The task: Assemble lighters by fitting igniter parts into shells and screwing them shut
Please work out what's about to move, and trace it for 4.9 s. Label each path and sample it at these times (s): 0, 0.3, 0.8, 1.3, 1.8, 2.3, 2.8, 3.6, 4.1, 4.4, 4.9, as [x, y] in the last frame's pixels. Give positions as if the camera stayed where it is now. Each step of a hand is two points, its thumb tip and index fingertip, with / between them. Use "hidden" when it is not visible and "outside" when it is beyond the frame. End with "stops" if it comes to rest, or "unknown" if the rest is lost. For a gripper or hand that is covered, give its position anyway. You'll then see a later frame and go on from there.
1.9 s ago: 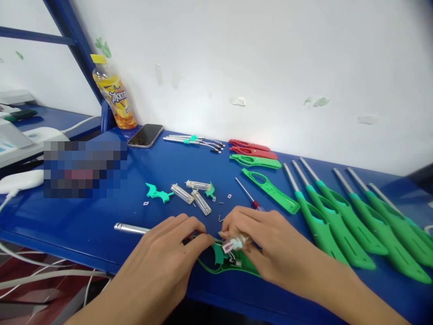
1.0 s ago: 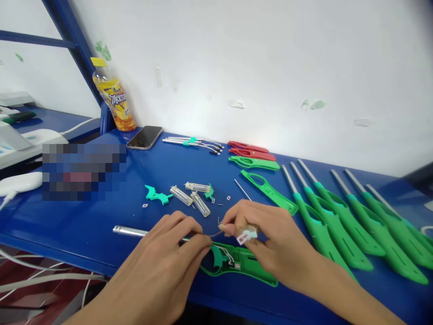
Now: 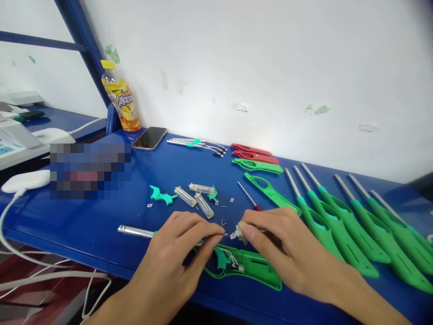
clear fuel tank with valve: [248, 233] [246, 236] [246, 236] [240, 238] [239, 239] [238, 240] [238, 240] [242, 222] [267, 251] [266, 254] [265, 258]
left hand: [215, 232]/[225, 235] [216, 234]/[227, 238] [217, 234]/[228, 238] [217, 234]/[226, 241] [215, 234]/[227, 243] [217, 236]/[227, 243] [218, 237]/[225, 245] [213, 240]/[227, 221] [220, 252]/[229, 246] [219, 248]/[230, 245] [228, 258]/[231, 253]
right hand: [236, 228]/[263, 248] [235, 232]/[260, 252] [234, 232]/[257, 252] [233, 235]/[247, 257] [232, 238]/[244, 259] [230, 237]/[242, 257] [231, 239]/[240, 257] [239, 223]/[233, 225] [260, 253]/[258, 246] unknown

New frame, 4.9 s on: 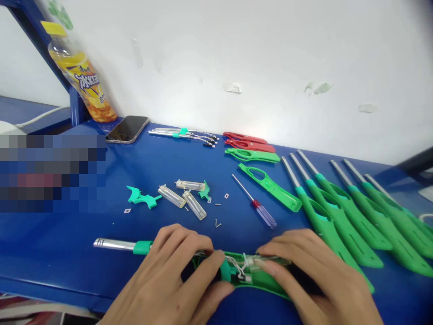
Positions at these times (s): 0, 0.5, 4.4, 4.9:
right hand: [264, 258]/[260, 255] [265, 261]/[254, 261] stops

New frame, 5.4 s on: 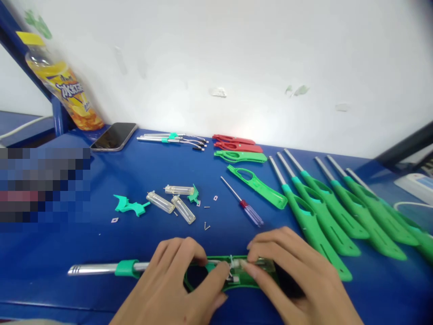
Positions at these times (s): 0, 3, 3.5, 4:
green shell cover half: [258, 186] [236, 275] stops
left hand: [209, 281]/[222, 272] [167, 261]/[176, 284] [166, 262]/[184, 273] [160, 264]/[185, 273]
right hand: [253, 259]/[250, 269] [248, 281]/[237, 257] unknown

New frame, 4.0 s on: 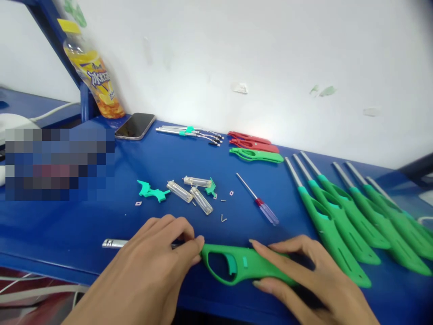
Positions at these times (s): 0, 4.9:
green lighter body with metal tube: [222, 265] [230, 272]
green shell cover half: [252, 265] [262, 277]
left hand: [181, 248]/[202, 258] [235, 274]/[234, 261]

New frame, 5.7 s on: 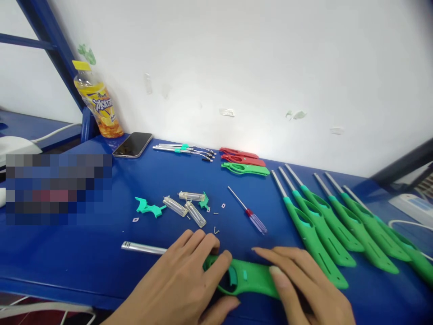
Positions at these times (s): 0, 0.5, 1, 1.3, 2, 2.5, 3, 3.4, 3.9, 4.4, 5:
green lighter body with metal tube: [222, 274] [200, 266] [202, 273] [202, 273] [200, 271] [201, 272] [200, 272] [200, 272] [199, 267] [197, 259] [197, 259]
green shell cover half: [249, 278] [230, 260] [234, 273] [234, 271] [233, 269] [233, 270] [233, 270] [233, 270] [231, 264] [228, 261] [229, 259]
small metal screw: [217, 232] [217, 232] [216, 234] [222, 230] [273, 266] [272, 263] [267, 259] [268, 262] [266, 255] [263, 257] [264, 252]
screwdriver with red and clear handle: [248, 212] [248, 212] [248, 212] [248, 212] [248, 212] [248, 212] [248, 212] [248, 212] [249, 211] [335, 222] [302, 229]
left hand: [233, 285]/[230, 255] [198, 272]/[228, 251] [226, 285]/[224, 261] [227, 285]/[225, 258] [230, 277]/[231, 254] [230, 278]/[231, 254] [230, 276]/[229, 255] [231, 276]/[230, 255] [227, 277]/[228, 249] [215, 266]/[225, 240] [216, 268]/[225, 238]
right hand: [271, 270]/[257, 251] [252, 230]/[241, 228] [225, 226]/[219, 235] [231, 224]/[226, 233] [279, 261]/[282, 276] [276, 256]/[279, 273] [274, 255]/[274, 272] [272, 242]/[268, 246] [259, 220]/[267, 226] [360, 217]/[365, 188] [317, 213]/[305, 205]

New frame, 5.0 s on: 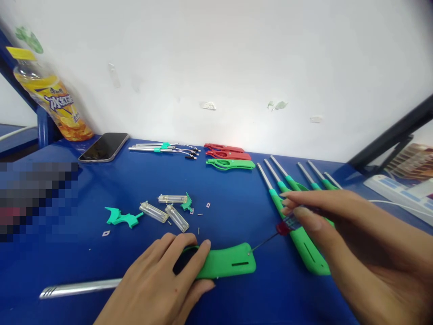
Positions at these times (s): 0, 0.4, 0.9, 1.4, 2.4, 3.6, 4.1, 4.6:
screwdriver with red and clear handle: [283, 228] [280, 233] [284, 243] [281, 244] [275, 233] [277, 235] [276, 233] [274, 232]
right hand: [297, 209]/[285, 201] [295, 218]/[282, 214] [287, 232]/[282, 230] [303, 238]/[272, 239] [281, 223]/[275, 208] [277, 227]/[270, 209] [289, 226]/[274, 202] [283, 226]/[269, 205]

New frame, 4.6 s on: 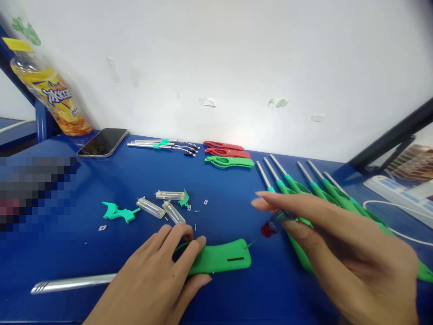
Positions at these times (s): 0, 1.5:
right hand: [278, 223]/[264, 202] [269, 213]/[262, 204]

